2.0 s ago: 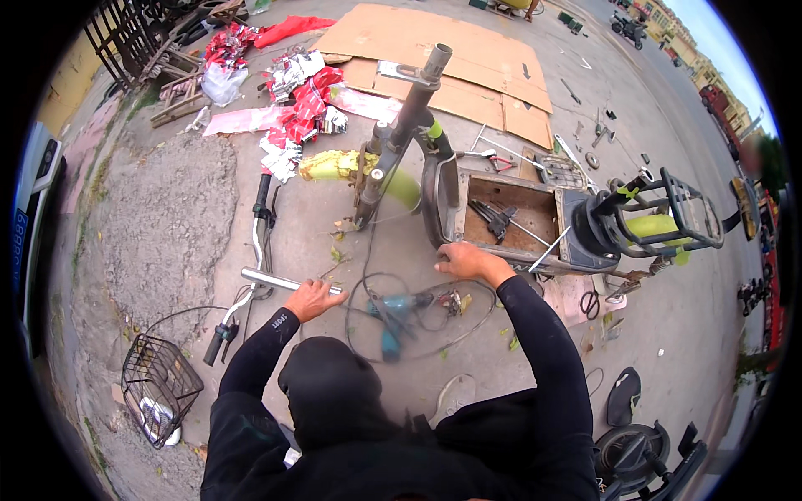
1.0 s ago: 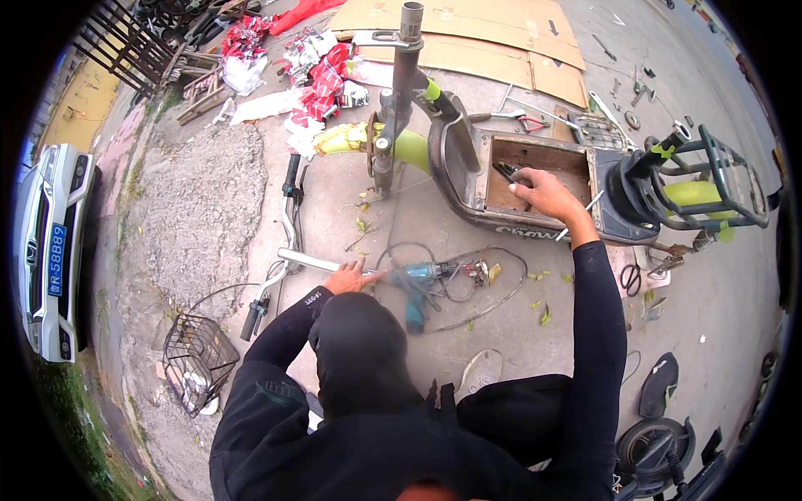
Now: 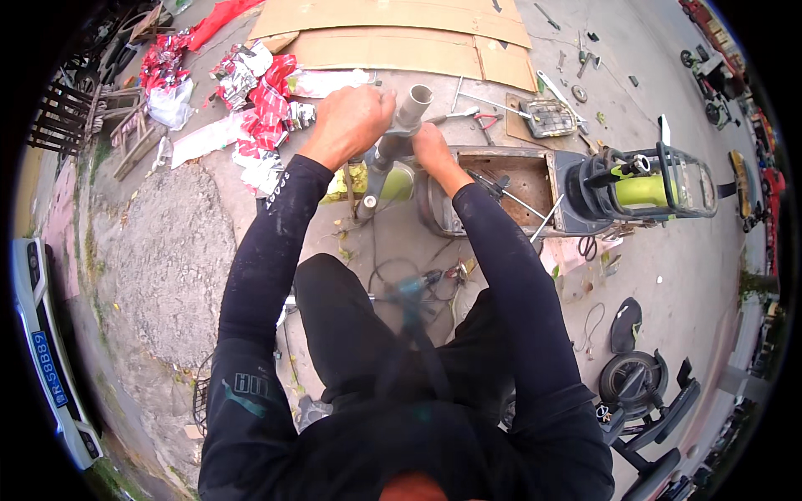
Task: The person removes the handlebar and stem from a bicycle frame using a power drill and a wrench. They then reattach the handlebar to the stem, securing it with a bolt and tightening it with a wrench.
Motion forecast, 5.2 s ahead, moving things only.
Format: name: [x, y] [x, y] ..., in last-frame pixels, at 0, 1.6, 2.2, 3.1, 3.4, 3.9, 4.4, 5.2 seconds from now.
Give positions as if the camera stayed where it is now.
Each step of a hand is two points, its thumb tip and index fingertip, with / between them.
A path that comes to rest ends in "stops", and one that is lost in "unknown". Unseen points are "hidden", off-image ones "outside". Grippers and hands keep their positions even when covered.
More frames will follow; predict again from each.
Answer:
left hand: [394, 93]/[369, 113] [391, 113]/[374, 127] [393, 97]/[376, 108] [367, 80]/[369, 98] [363, 82]/[371, 101] [341, 109]/[357, 100] [338, 106]/[350, 103] [397, 155]/[385, 117]
right hand: [407, 125]/[404, 125] [410, 136]/[404, 149] [410, 136]/[411, 136] [416, 133]/[411, 130] [418, 133]/[413, 131] [412, 130]/[407, 138] stops

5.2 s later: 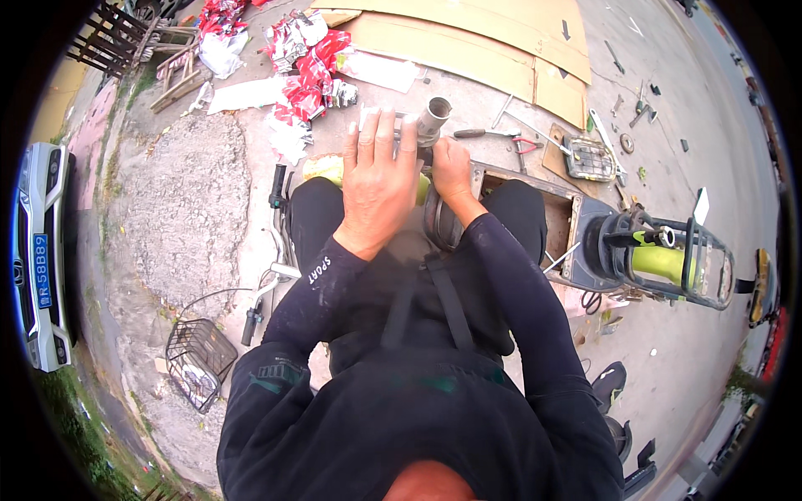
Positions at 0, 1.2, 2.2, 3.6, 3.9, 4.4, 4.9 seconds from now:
flat slotted metal bracket: [401, 125] hidden [432, 135] hidden hidden [386, 135] [397, 135]
left hand: [412, 162]/[406, 122] [442, 103]/[444, 99] [432, 19]/[450, 88] [411, 145]/[418, 114] [400, 138]/[405, 111] [387, 128]/[390, 114] [405, 112]/[408, 106]

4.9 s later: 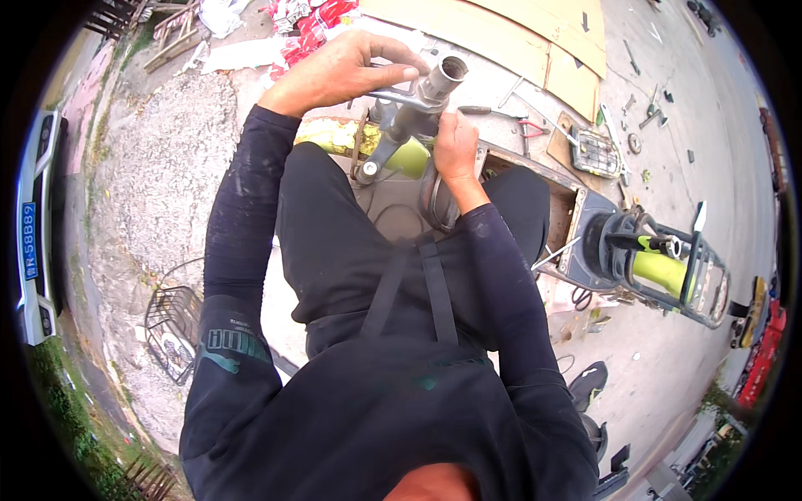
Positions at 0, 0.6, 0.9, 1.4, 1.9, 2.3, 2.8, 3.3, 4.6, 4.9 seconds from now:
flat slotted metal bracket: [401, 96] [437, 91] [436, 89] [435, 84] [426, 86] [412, 101] hidden hidden hidden hidden
left hand: [414, 72]/[417, 67] [398, 51]/[408, 70] [398, 50]/[415, 67] [404, 47]/[413, 56] [395, 53]/[403, 58] [424, 103]/[423, 76] [469, 82]/[455, 73] [468, 24]/[438, 66] [469, 19]/[441, 56] [472, 29]/[456, 61]
right hand: [449, 109]/[438, 120] [468, 114]/[455, 114] [469, 115]/[460, 114] [462, 115]/[454, 111] [461, 113]/[448, 116] [453, 108]/[441, 122] [441, 107]/[434, 121] stops

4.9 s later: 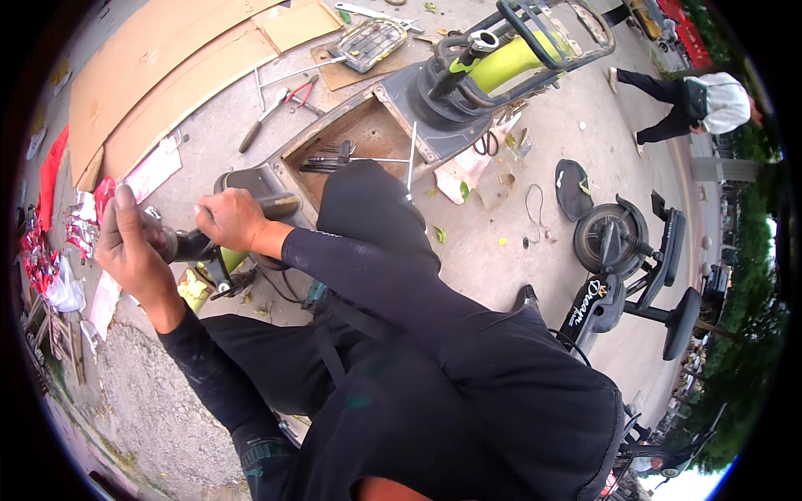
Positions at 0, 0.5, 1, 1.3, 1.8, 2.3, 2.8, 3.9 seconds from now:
left hand: [118, 191]/[142, 213] [132, 192]/[153, 214] [133, 182]/[153, 201] [132, 177]/[154, 192] [94, 182]/[108, 201] [101, 165]/[115, 181] [158, 193]/[115, 211] [423, 312]/[418, 308]
right hand: [197, 210]/[208, 217] [208, 205]/[216, 211] [318, 201]/[322, 187] [497, 217]/[493, 220] [423, 252]/[423, 244] [380, 243]/[374, 226] [415, 264]/[412, 248] [400, 324]/[390, 294]

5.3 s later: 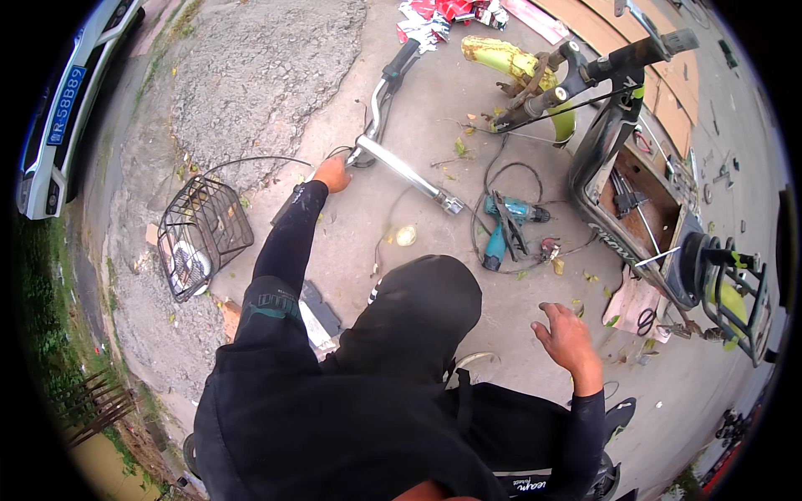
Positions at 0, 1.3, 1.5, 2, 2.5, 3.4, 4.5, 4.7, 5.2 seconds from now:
silver handlebar with stem, black grips and cables: [366, 144] [159, 9] outside outside [276, 31] [210, 84] [363, 115] [347, 109] [393, 136]
small silver stem clamp: [452, 205] hidden hidden hidden [119, 42] hidden [278, 245] stops
left hand: [347, 171]/[337, 159] [172, 22]/[182, 57] [216, 8]/[211, 48] [248, 18]/[241, 49] [303, 48]/[290, 79] [205, 55]/[212, 80] [387, 127]/[381, 144] [372, 132]/[367, 150] [428, 176]/[421, 181]
right hand: [537, 326]/[546, 307] [529, 316]/[540, 300] [530, 319]/[542, 306] [534, 322]/[544, 305] [533, 322]/[543, 303] [531, 321]/[542, 304] [532, 245]/[539, 229] [410, 117]/[424, 109] [408, 96]/[409, 97]

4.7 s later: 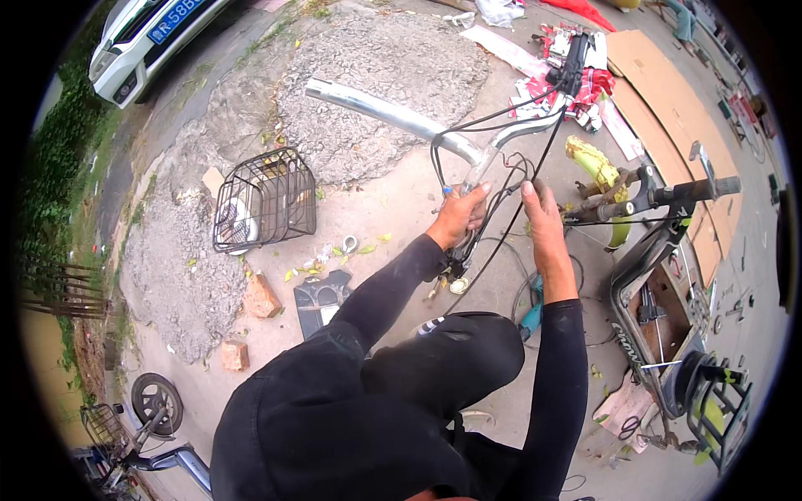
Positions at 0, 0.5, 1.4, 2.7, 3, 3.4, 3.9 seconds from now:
silver handlebar with stem, black grips and cables: [482, 159] [525, 197] [602, 240] [701, 365] [699, 365] [693, 363] [693, 376]
small silver stem clamp: [350, 243] [350, 243] [396, 177] [702, 222] [708, 230] [752, 264] hidden
left hand: [488, 185]/[478, 198] [523, 239]/[510, 241] [396, 179]/[400, 166] [669, 185]/[663, 143] [679, 179]/[677, 162] [725, 199]/[715, 177] unknown
right hand: [527, 187]/[530, 184] [537, 172]/[533, 172] [622, 222]/[617, 218] [724, 358]/[713, 357] [720, 357]/[709, 357] [715, 354]/[708, 349] [715, 361]/[709, 358]

